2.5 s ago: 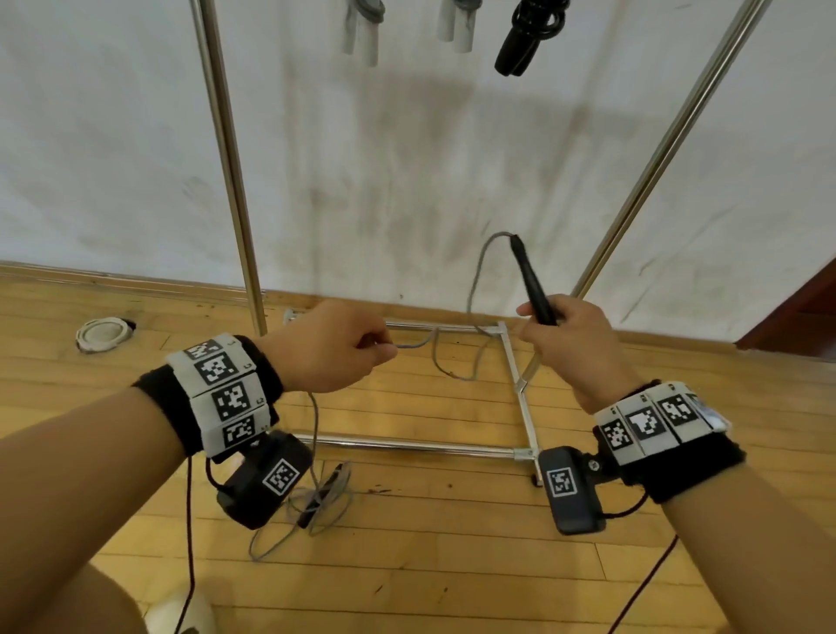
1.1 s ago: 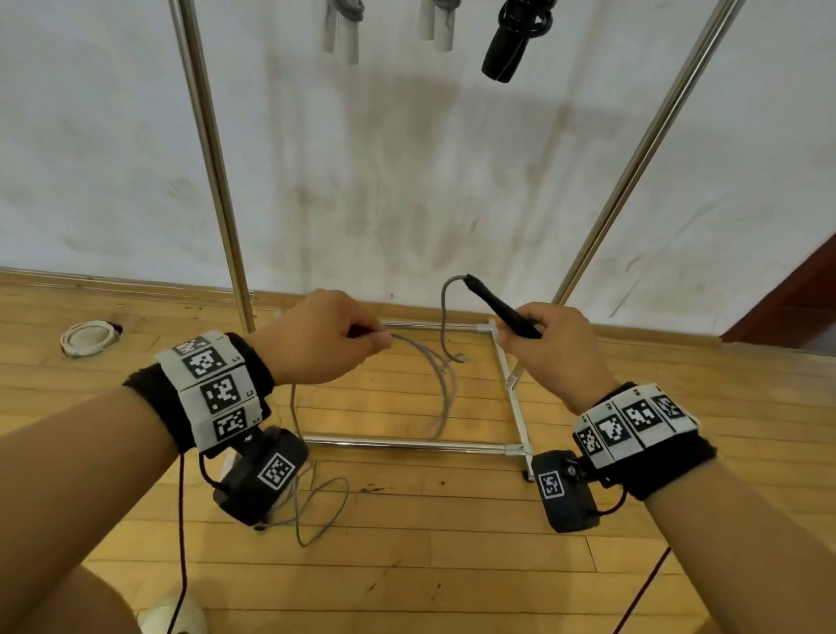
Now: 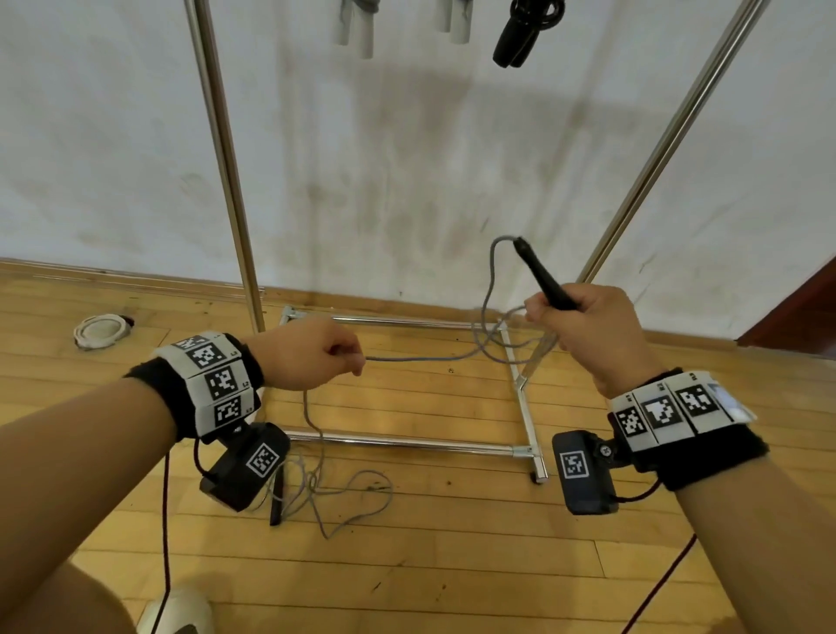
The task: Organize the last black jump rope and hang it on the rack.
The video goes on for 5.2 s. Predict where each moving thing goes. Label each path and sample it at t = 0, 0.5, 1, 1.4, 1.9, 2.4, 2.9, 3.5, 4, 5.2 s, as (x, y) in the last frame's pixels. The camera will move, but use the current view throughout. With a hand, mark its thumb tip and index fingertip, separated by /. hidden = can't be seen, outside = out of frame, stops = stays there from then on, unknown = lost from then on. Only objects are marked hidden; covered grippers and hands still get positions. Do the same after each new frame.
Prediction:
black-handled jump rope with gray cord: (546, 282) (454, 319) (515, 257) (547, 274) (456, 315) (541, 237) (515, 289) (468, 290) (534, 276) (536, 255)
left hand: (363, 352)/(361, 371) (434, 327)/(425, 352) (385, 378)/(385, 401) (370, 329)/(373, 351) (426, 312)/(413, 336) (379, 358)/(373, 386) (408, 327)/(405, 351) (388, 356)/(383, 374) (363, 334)/(365, 356) (357, 351)/(344, 378)
right hand: (528, 299)/(528, 300) (434, 337)/(431, 339) (486, 278)/(487, 290) (527, 291)/(526, 299) (437, 334)/(436, 341) (509, 257)/(500, 267) (495, 311)/(493, 287) (449, 308)/(457, 329) (517, 292)/(515, 300) (513, 275)/(508, 277)

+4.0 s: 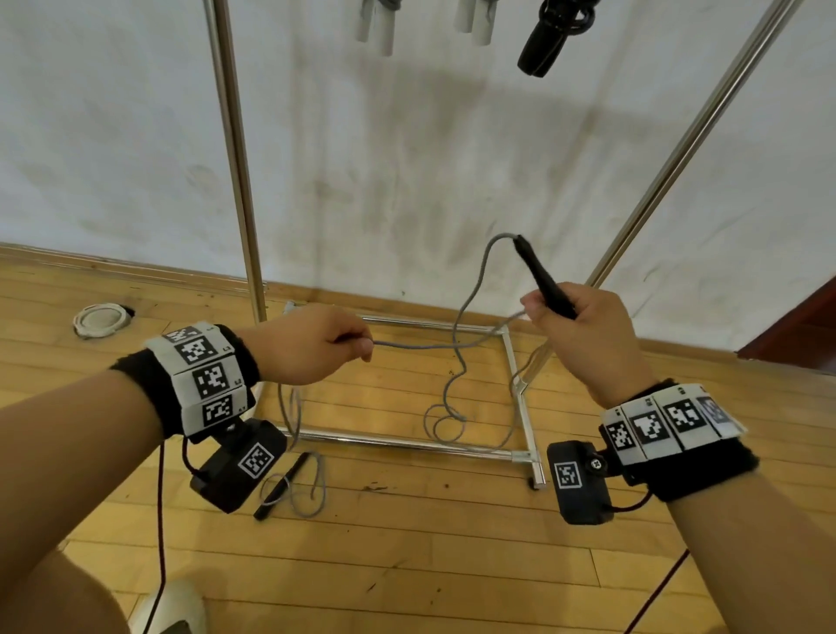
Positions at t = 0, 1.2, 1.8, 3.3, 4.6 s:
black-handled jump rope with gray cord: (546, 282) (549, 262) (457, 317) (478, 296) (542, 232)
left hand: (370, 335)/(371, 357) (364, 351)/(350, 378) (429, 334)/(417, 357) (387, 354)/(384, 378) (384, 354)/(378, 382)
right hand: (527, 298)/(525, 306) (525, 281)/(520, 283) (440, 338)/(444, 348) (459, 315)/(473, 341) (507, 252)/(499, 269)

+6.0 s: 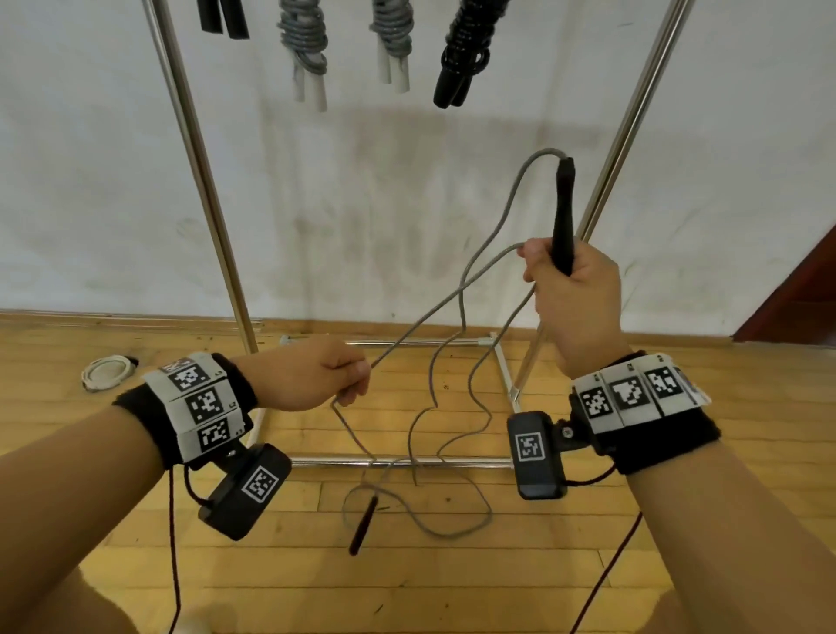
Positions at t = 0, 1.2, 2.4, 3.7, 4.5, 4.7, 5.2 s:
black-handled jump rope with gray cord: (563, 225) (485, 270) (418, 304) (374, 388) (402, 340) (409, 328) (394, 315)
left hand: (370, 360)/(362, 393) (354, 371)/(352, 388) (357, 379)/(350, 382) (380, 344)/(377, 335) (386, 351)/(382, 375) (402, 370)/(404, 371) (377, 352)/(382, 359)
right hand: (531, 239)/(520, 250) (465, 285)/(468, 298) (399, 325)/(397, 332) (369, 393)/(371, 374) (391, 346)/(392, 334) (399, 332)/(401, 324) (437, 315)/(456, 295)

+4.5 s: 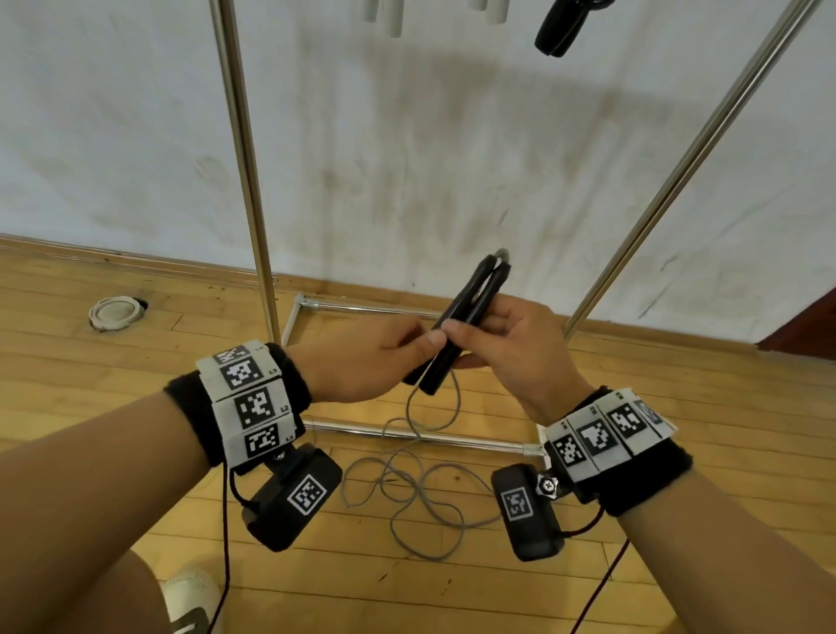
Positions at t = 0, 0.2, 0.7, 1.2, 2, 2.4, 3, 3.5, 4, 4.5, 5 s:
black-handled jump rope with gray cord: (460, 322) (468, 308) (454, 292) (411, 259) (418, 242) (461, 272) (463, 288) (450, 264) (459, 430) (424, 371) (428, 308)
left hand: (443, 332)/(433, 357) (457, 354)/(457, 355) (434, 332)/(440, 341) (391, 290)/(391, 303) (400, 272)/(403, 287) (438, 307)/(441, 320) (454, 306)/(437, 340) (437, 286)/(424, 319) (436, 435)/(399, 438) (418, 381)/(389, 394) (413, 331)/(407, 345)
right hand: (447, 326)/(448, 312) (459, 312)/(460, 303) (499, 297)/(526, 277) (519, 276)/(482, 300) (501, 305)/(498, 308) (454, 329)/(451, 319) (435, 339)/(440, 353) (457, 358)/(442, 381) (444, 388)/(477, 414) (436, 357)/(433, 389) (430, 350)/(414, 362)

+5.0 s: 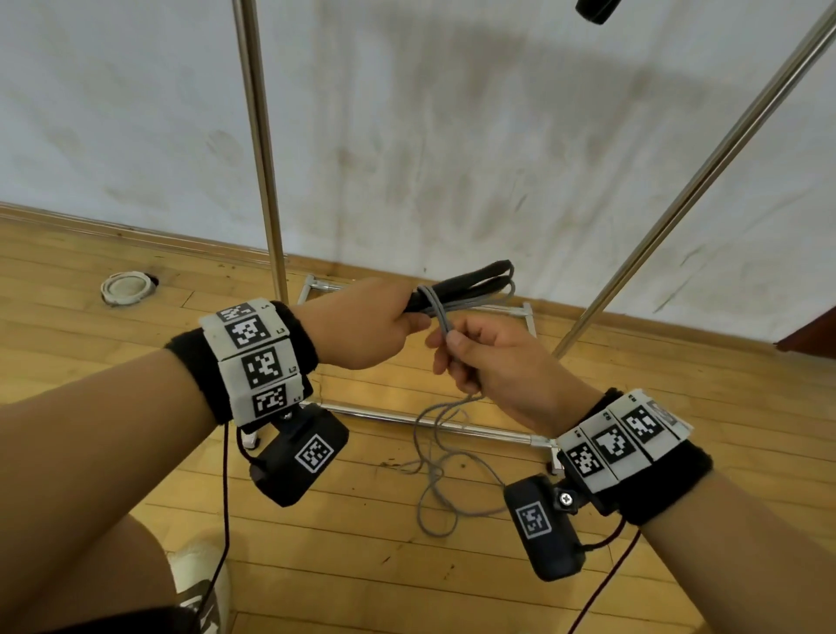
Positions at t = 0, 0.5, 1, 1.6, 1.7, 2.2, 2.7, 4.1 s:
black-handled jump rope with gray cord: (447, 293) (479, 313) (484, 430) (450, 382) (449, 367) (475, 320) (493, 361) (473, 324)
left hand: (430, 316)/(423, 330) (453, 336)/(444, 352) (445, 436)/(419, 443) (426, 388)/(404, 396) (432, 376)/(411, 386) (454, 337)/(434, 356) (465, 375)/(447, 394) (450, 339)/(439, 357)
right hand: (446, 337)/(430, 348) (449, 376)/(437, 399) (456, 403)/(476, 415) (461, 373)/(467, 395) (456, 369)/(463, 384) (472, 360)/(462, 377) (460, 400)/(454, 427) (477, 362)/(459, 381)

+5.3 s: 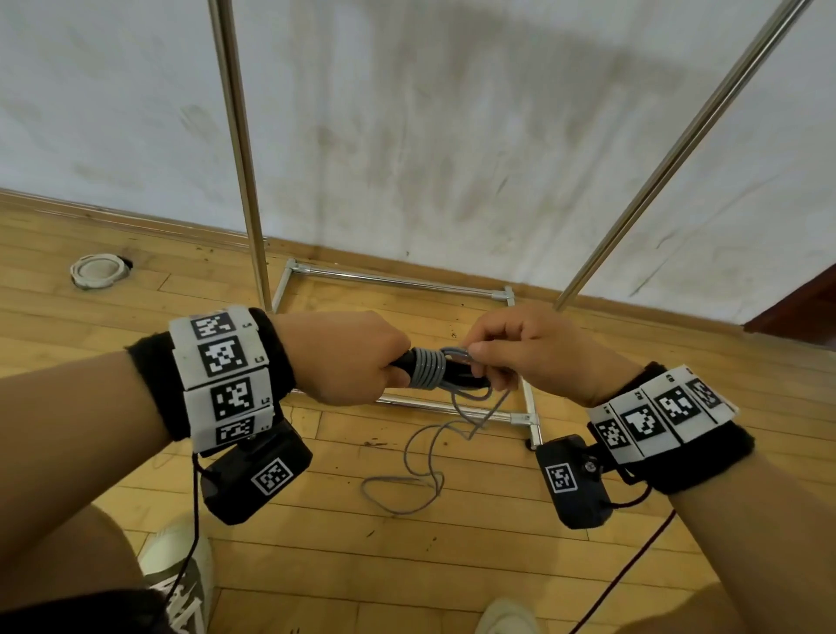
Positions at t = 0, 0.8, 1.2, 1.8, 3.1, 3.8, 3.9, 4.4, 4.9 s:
black-handled jump rope with gray cord: (432, 370) (449, 299) (454, 351) (431, 377) (450, 366) (435, 314) (437, 304) (449, 313) (447, 390)
left hand: (409, 375)/(389, 378) (421, 312)/(407, 331) (423, 357)/(406, 372) (408, 384)/(388, 389) (415, 370)/(393, 383) (413, 324)/(389, 337) (411, 311)/(389, 326) (413, 322)/(401, 338) (410, 393)/(386, 402)
right hand: (469, 346)/(464, 364) (460, 341)/(448, 362) (460, 372)/(456, 385) (462, 337)/(477, 360) (465, 385)/(469, 393) (487, 324)/(466, 320) (485, 325)/(466, 318) (469, 367)/(456, 378) (473, 378)/(486, 377)

